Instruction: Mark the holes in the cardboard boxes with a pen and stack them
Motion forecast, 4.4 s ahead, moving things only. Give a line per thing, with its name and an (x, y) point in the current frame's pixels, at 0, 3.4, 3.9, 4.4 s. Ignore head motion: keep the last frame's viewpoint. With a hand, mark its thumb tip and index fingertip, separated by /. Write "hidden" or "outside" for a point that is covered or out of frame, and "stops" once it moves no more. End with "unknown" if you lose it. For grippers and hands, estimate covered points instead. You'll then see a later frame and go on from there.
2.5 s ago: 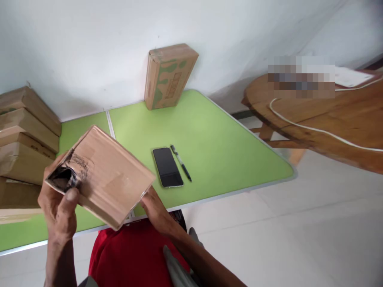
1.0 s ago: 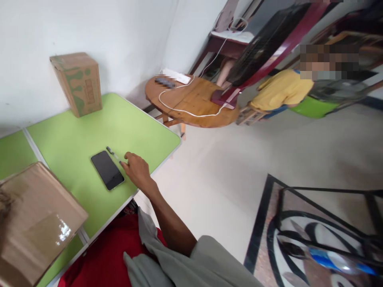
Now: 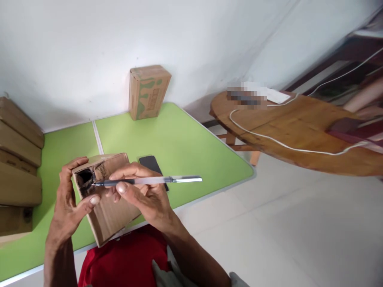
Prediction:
plain cardboard box with torn corner hole: (108, 198) (94, 195) hidden hidden
black and clear pen: (148, 181) hidden (168, 164) (168, 164)
black smartphone: (152, 168) (143, 171) (64, 223) (89, 217)
left hand: (98, 192)/(86, 163) (84, 192)/(75, 169) unknown
right hand: (112, 191)/(111, 183) (147, 205)/(131, 170) (80, 261)/(71, 210) (118, 218)/(94, 198)

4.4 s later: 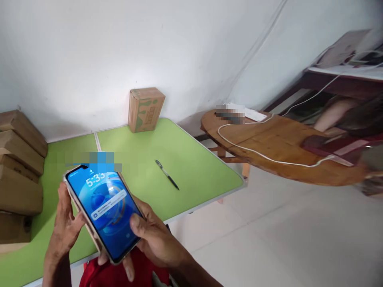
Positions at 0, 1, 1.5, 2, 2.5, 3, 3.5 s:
plain cardboard box with torn corner hole: hidden (105, 197) (105, 189) (105, 172) (120, 166) (106, 170) (140, 147)
black smartphone: (107, 210) (151, 184) (155, 186) stops
right hand: (130, 213)/(104, 199) (157, 186)/(160, 193) unknown

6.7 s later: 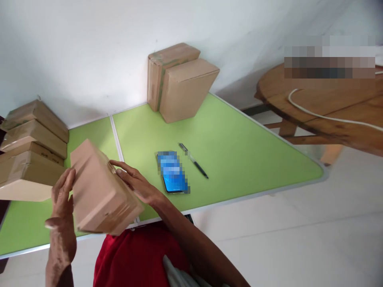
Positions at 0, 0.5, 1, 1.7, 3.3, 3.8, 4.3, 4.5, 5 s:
narrow cardboard box with round hole: (103, 190) (89, 188) (115, 208) (119, 209) (129, 217) (127, 216) (131, 213) (137, 217) (143, 222)
black and clear pen: (193, 160) (193, 160) (193, 160) (193, 160) (193, 160) (193, 160) (193, 160) (193, 155) (273, 163)
left hand: (53, 213)/(73, 172) (78, 193)/(75, 188) (93, 195)/(94, 171) (97, 195)/(96, 171) unknown
right hand: (113, 169)/(107, 165) (124, 179)/(116, 189) (115, 191)/(126, 189) (119, 196)/(130, 194) (106, 190)/(107, 173) (110, 193)/(104, 175) (175, 153)/(178, 145) (202, 166)/(204, 163) (201, 163)/(207, 166)

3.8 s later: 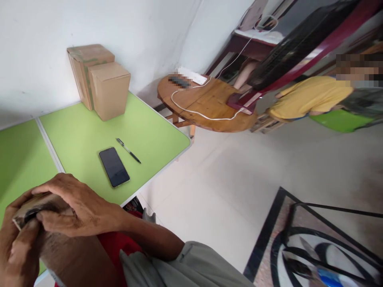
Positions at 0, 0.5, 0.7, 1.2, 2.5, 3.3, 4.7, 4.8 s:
narrow cardboard box with round hole: (69, 247) (75, 238) (82, 240) (88, 243) (79, 254) stops
black and clear pen: (129, 151) (129, 151) (129, 153) (165, 150) (96, 210) (100, 195) (89, 208) (86, 207)
left hand: (40, 209)/(39, 193) (57, 214)/(38, 185) (66, 214)/(44, 184) (78, 220)/(52, 183) (70, 230)/(43, 193) (69, 228)/(44, 191) (72, 230)/(43, 192) (71, 231)/(42, 193)
right hand: (40, 230)/(22, 210) (111, 155)/(113, 147) (136, 159)/(137, 157) (128, 161)/(134, 162) (56, 233)/(67, 227) (66, 202)/(77, 202) (50, 223)/(53, 224) (48, 222)/(53, 219)

